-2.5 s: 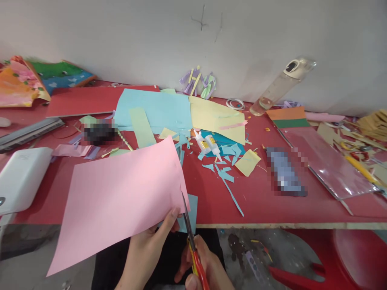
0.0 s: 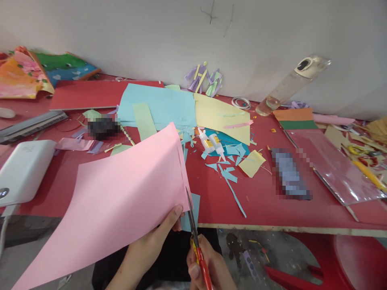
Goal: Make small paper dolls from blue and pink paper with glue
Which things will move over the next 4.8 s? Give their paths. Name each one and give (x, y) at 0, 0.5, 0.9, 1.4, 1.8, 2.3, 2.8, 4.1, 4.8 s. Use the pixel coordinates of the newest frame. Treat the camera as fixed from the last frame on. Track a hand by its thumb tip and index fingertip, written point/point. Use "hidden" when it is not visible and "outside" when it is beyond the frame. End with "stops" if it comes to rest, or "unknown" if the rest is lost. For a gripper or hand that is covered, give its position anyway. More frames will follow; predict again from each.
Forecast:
large pink paper sheet: (124, 197) (123, 196) (122, 197) (124, 197) (126, 197) (127, 198) (127, 199) (131, 202) (132, 201)
left hand: (179, 205)/(174, 231) (178, 205)/(175, 229) (179, 204)/(175, 229) (179, 203)/(175, 229) (181, 205)/(177, 232) (182, 207)/(178, 233) (182, 207)/(178, 235) (186, 212)/(180, 240) (187, 214)/(177, 243)
right hand: (184, 260)/(191, 261) (185, 260)/(192, 259) (180, 258)/(189, 261) (186, 261)/(190, 264) (189, 261)/(192, 263) (191, 258)/(192, 261) (187, 260)/(193, 264) (193, 257)/(192, 258) (192, 252)/(190, 257)

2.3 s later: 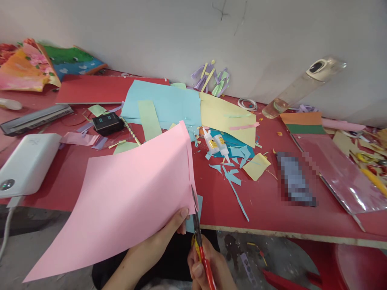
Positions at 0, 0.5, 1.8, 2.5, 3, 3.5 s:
large pink paper sheet: (130, 196) (130, 197) (134, 200) stops
left hand: (185, 207)/(180, 234) (185, 208)/(180, 235) (189, 213)/(182, 240) (190, 215)/(179, 244) (190, 218)/(179, 244) (191, 218)/(181, 246)
right hand: (192, 259)/(192, 262) (189, 261)/(193, 265) (195, 258)/(192, 259) (194, 254)/(190, 258) (198, 253)/(190, 256) (197, 250)/(192, 256)

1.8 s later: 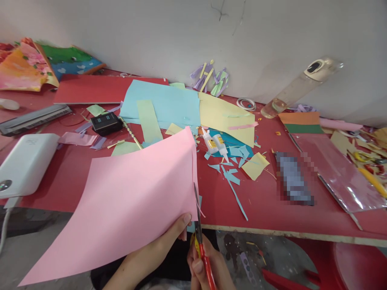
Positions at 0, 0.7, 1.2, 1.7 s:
right hand: (194, 258)/(191, 259) (193, 253)/(190, 258) (197, 252)/(189, 256) (195, 250)/(191, 256)

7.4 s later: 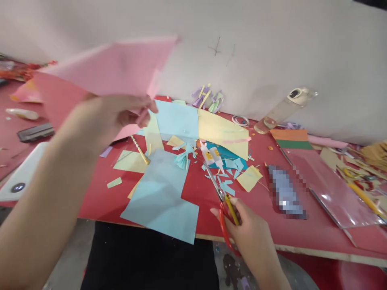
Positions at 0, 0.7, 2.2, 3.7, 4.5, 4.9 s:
large pink paper sheet: (112, 74) (181, 122) (174, 123) stops
red and yellow scissors: (222, 197) (208, 182) (213, 181) stops
small pink paper strip: (143, 116) (184, 149) (177, 191) (176, 199) (192, 196) (179, 211)
blue pleated paper doll: (181, 160) (181, 160) (181, 160) (181, 160) (172, 194) (179, 190)
left hand: (154, 104)/(155, 109) (193, 143)/(187, 146) (172, 192)/(181, 190) (173, 201)/(177, 196) (168, 179)/(175, 175) (171, 180)/(176, 179)
right hand: (215, 209)/(224, 210) (216, 191)/(218, 186) (190, 182)/(191, 175) (179, 201)/(181, 202) (201, 197)/(203, 198) (191, 210)/(194, 205)

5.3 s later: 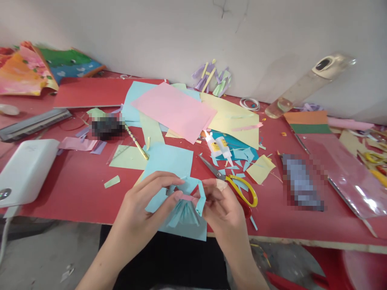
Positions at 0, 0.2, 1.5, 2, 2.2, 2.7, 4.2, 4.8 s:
small pink paper strip: (188, 198) (189, 198) (187, 197) (188, 195) (188, 194) (191, 198) (191, 210) (190, 204)
blue pleated paper doll: (186, 202) (187, 202) (189, 203) (191, 199) (192, 197) (190, 192) (172, 209) (177, 212)
left hand: (179, 192)/(185, 186) (179, 194)/(184, 187) (177, 193)/(181, 187) (175, 190)/(180, 192) (175, 189)/(182, 192) (180, 192)/(184, 189) (170, 201)/(163, 198) (173, 206)/(173, 205)
right hand: (195, 198)/(201, 185) (195, 196)/(202, 183) (196, 193)/(201, 183) (196, 191)/(203, 181) (197, 191)/(203, 181) (196, 191)/(203, 183) (182, 211)/(199, 202) (184, 208)/(194, 199)

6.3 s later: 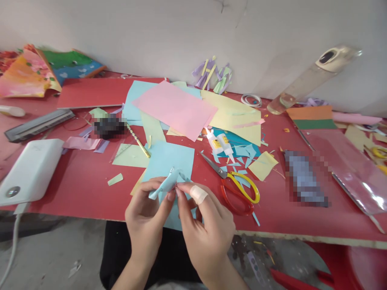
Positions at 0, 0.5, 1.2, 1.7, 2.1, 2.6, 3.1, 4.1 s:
blue pleated paper doll: (171, 183) (169, 183) (168, 178) (175, 173) (178, 174) (177, 176) (175, 176) (173, 169)
left hand: (171, 192)/(164, 190) (172, 190)/(163, 178) (164, 184)/(164, 176) (164, 183)/(170, 158) (167, 183)/(168, 166) (169, 183)/(169, 170) (170, 184)/(166, 172) (167, 173)/(159, 163)
right hand: (181, 192)/(178, 189) (183, 190)/(178, 189) (179, 185)/(174, 182) (177, 187)/(170, 183) (177, 190)/(169, 189) (180, 193)/(173, 192) (178, 193)/(171, 195) (212, 148)/(218, 142)

